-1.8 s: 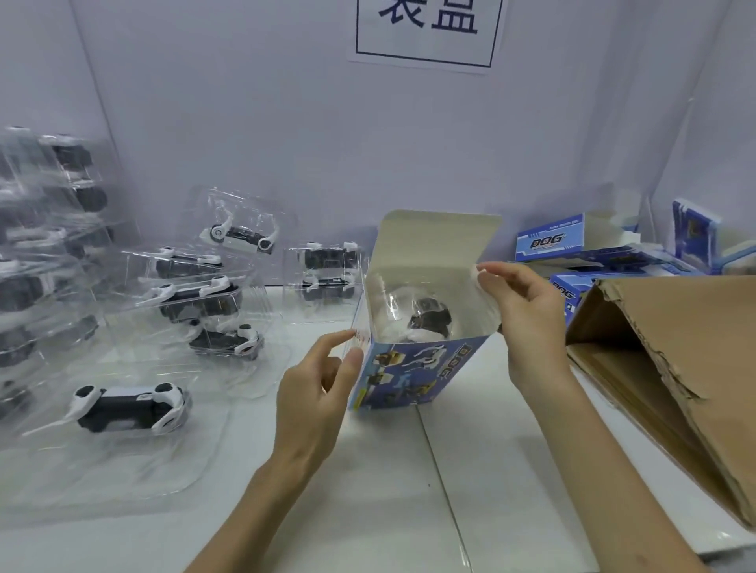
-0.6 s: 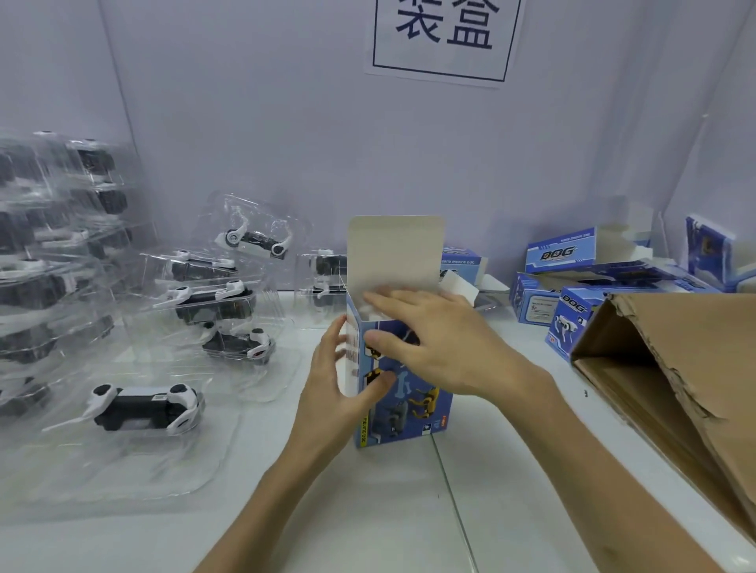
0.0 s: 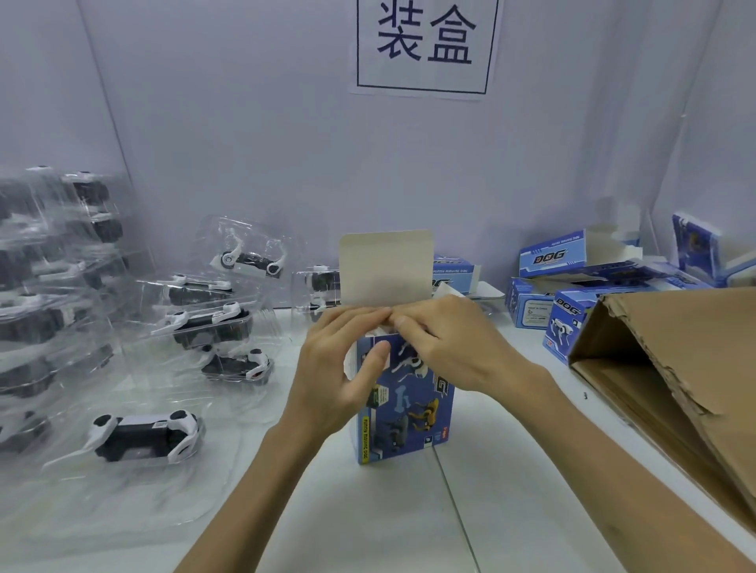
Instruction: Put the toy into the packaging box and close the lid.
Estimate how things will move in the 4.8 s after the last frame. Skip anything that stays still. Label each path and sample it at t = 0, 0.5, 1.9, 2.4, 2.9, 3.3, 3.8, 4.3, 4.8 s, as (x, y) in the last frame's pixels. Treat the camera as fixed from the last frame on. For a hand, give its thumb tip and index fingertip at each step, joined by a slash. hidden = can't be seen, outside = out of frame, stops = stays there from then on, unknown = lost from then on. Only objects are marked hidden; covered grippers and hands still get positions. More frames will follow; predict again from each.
blue DOG toy box: (402, 390) (402, 387) (386, 401) (377, 402) (383, 406) (385, 402) (387, 400) (379, 403) (379, 405)
left hand: (384, 336)/(391, 311) (378, 318)/(388, 330) (360, 359)/(355, 341) (342, 363)/(341, 342) (359, 368)/(365, 343) (374, 366)/(372, 344) (377, 360)/(366, 326) (363, 351)/(358, 334) (360, 354)/(358, 340)
right hand: (397, 313)/(390, 338) (440, 297)/(441, 279) (389, 337)/(370, 309) (393, 333)/(365, 318) (400, 361)/(350, 329) (410, 339)/(412, 338) (409, 364)/(408, 338) (415, 366)/(406, 341) (417, 365)/(406, 349)

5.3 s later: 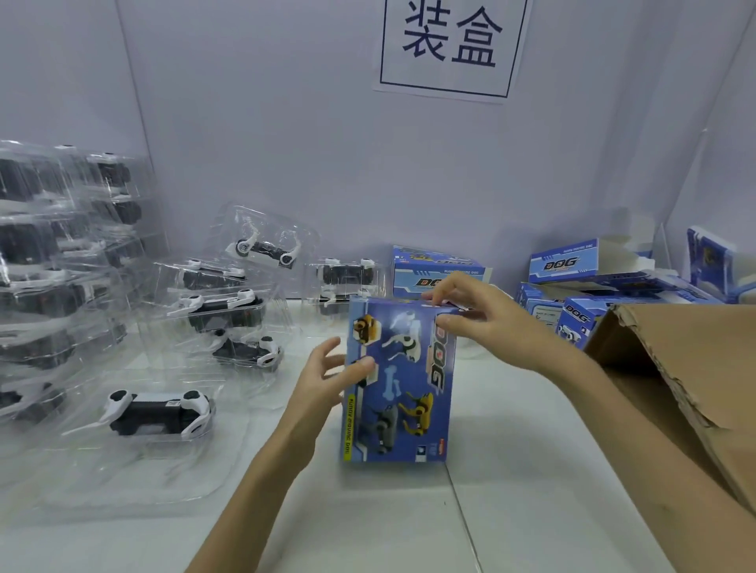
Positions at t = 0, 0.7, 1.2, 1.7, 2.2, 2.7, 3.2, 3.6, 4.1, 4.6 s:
blue DOG toy box: (399, 380) (426, 373) outside hidden hidden hidden hidden hidden hidden hidden
blue DOG toy box: (435, 269) (435, 269) (435, 269) (435, 269) (436, 276) (467, 272) (354, 348) (351, 349) (357, 350) (326, 327)
left hand: (372, 358)/(357, 331) (384, 401)/(404, 356) (401, 400)/(394, 341) (418, 448)/(415, 408) (417, 451)/(415, 408) (426, 436)/(411, 394) (361, 346)/(389, 346) (350, 348)/(375, 345) (386, 368)/(338, 340) (389, 364)/(322, 333)
right hand: (435, 316)/(433, 308) (479, 363)/(455, 389) (678, 344)/(663, 342) (526, 329)/(528, 310) (464, 261)/(486, 271) (466, 304)/(471, 312) (393, 417)/(376, 393) (407, 383)/(379, 388) (397, 382)/(398, 381) (392, 403)/(394, 400)

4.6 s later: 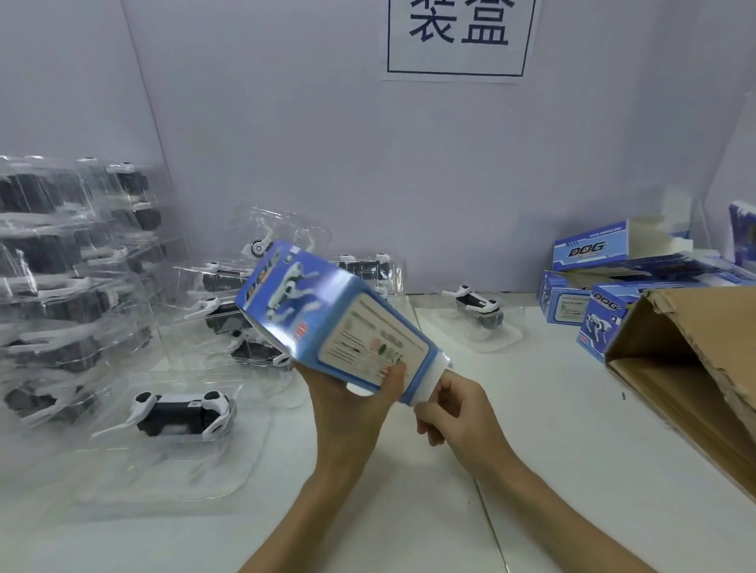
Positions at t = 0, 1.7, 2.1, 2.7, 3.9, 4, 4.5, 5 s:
blue DOG toy box: (340, 325) hidden (278, 306) (298, 307) (405, 319) (417, 315) (416, 359) (416, 366)
robot dog in clear tray: (181, 416) (382, 425) (461, 407) (481, 374) (403, 323) (422, 319) (411, 306) (412, 308)
right hand: (410, 400)/(412, 397) (422, 483)/(428, 401) (515, 470)/(516, 403) (528, 433)/(543, 366) (457, 338)/(443, 273) (440, 328)/(433, 270) (438, 315)/(438, 278) (401, 230)/(373, 219)

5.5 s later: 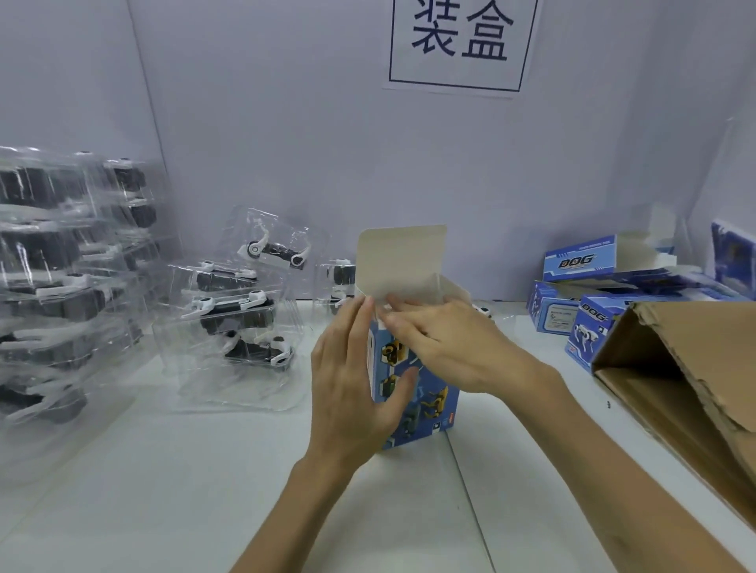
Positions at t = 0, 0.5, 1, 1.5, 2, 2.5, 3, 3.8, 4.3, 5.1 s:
left hand: (409, 359)/(363, 297) (411, 314)/(416, 314) (408, 313)/(411, 320) (393, 323)/(408, 324) (371, 338)/(382, 325) (378, 352)/(383, 335) (377, 352)/(387, 332) (372, 349)/(371, 327) (369, 348)/(369, 325) (421, 346)/(420, 331)
right hand: (389, 312)/(373, 324) (453, 289)/(436, 272) (451, 288)/(436, 298) (437, 302)/(424, 270) (445, 305)/(427, 312) (393, 323)/(367, 308) (397, 329)/(374, 308) (389, 327)/(380, 310) (415, 324)/(402, 315) (440, 324)/(442, 320)

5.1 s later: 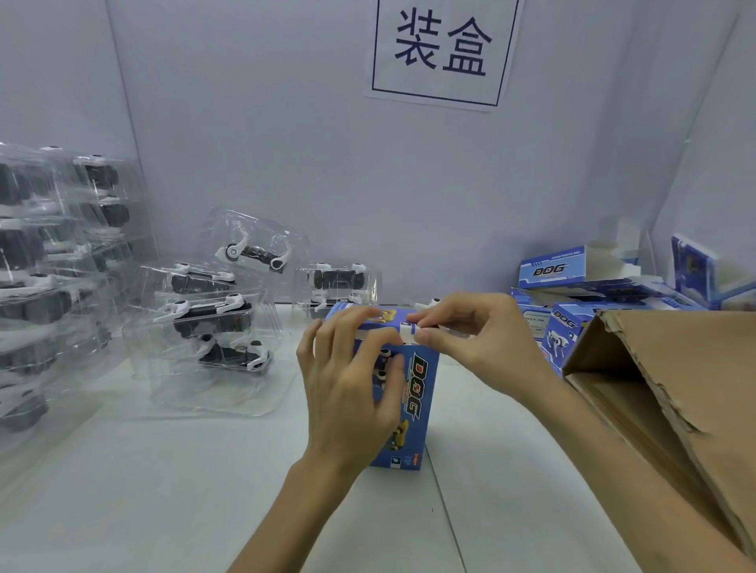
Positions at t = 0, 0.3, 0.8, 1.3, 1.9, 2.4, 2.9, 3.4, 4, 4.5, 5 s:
blue DOG toy box: (390, 390) (388, 391) (380, 394) (381, 393) (383, 391) (407, 391) (431, 405) (719, 347) hidden hidden hidden
robot dog in clear tray: (211, 317) (211, 317) (211, 317) (211, 317) (211, 317) (211, 317) (211, 317) (211, 317) (211, 317) (260, 318) (420, 337)
left hand: (398, 353)/(397, 338) (397, 350)/(398, 334) (362, 334)/(360, 329) (367, 329)/(365, 336) (348, 341)/(352, 330) (410, 412)/(375, 343) (412, 441)/(418, 374) (412, 441)/(412, 375) (414, 469)/(409, 439) (410, 467)/(410, 438) (412, 468)/(404, 441)
right hand: (416, 332)/(418, 328) (417, 345)/(425, 339) (427, 350)/(422, 339) (427, 343)/(423, 340) (415, 346)/(402, 324) (455, 338)/(443, 335) (489, 372)/(461, 390) (695, 371)/(680, 376) (426, 349)/(441, 326) (273, 326)/(274, 320) (422, 371)/(417, 349)

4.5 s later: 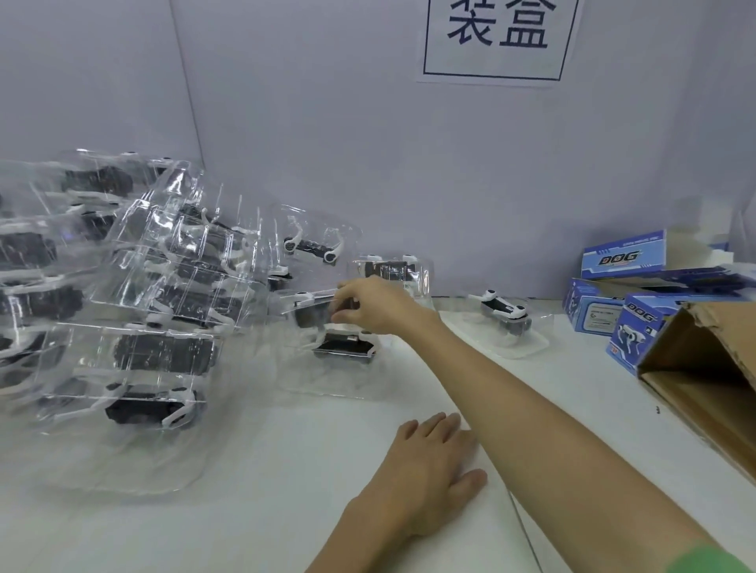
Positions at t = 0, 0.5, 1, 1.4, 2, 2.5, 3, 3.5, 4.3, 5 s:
robot dog in clear tray: (321, 310) (479, 330) (435, 330) (430, 314) stops
robot dog in clear tray: (213, 225) (213, 225) (213, 225) (213, 225) (261, 155) (460, 370) (434, 363) stops
robot dog in clear tray: hidden (201, 261) (201, 261) (201, 261) (201, 261) (201, 261) (201, 261) (245, 245) (506, 404) (498, 401)
robot dog in clear tray: (195, 304) (195, 304) (195, 304) (195, 304) (195, 304) (195, 304) (195, 304) (195, 304) (211, 310) (337, 379)
left hand: (474, 463)/(471, 433) (477, 463)/(465, 435) (409, 442)/(419, 425) (407, 439)/(418, 419) (415, 477)/(415, 466) (395, 402)/(400, 403) (430, 470)/(425, 460) (412, 450)/(420, 446) (229, 291)/(227, 287) (344, 458)/(357, 432)
right hand: (331, 317)/(332, 311) (480, 364)/(474, 341) (428, 365)/(417, 345) (268, 235)/(288, 195) (262, 152)/(274, 152) (450, 422)/(458, 414) (384, 325)/(381, 309) (247, 226)/(242, 208) (533, 457)/(483, 458) (504, 456)/(484, 436)

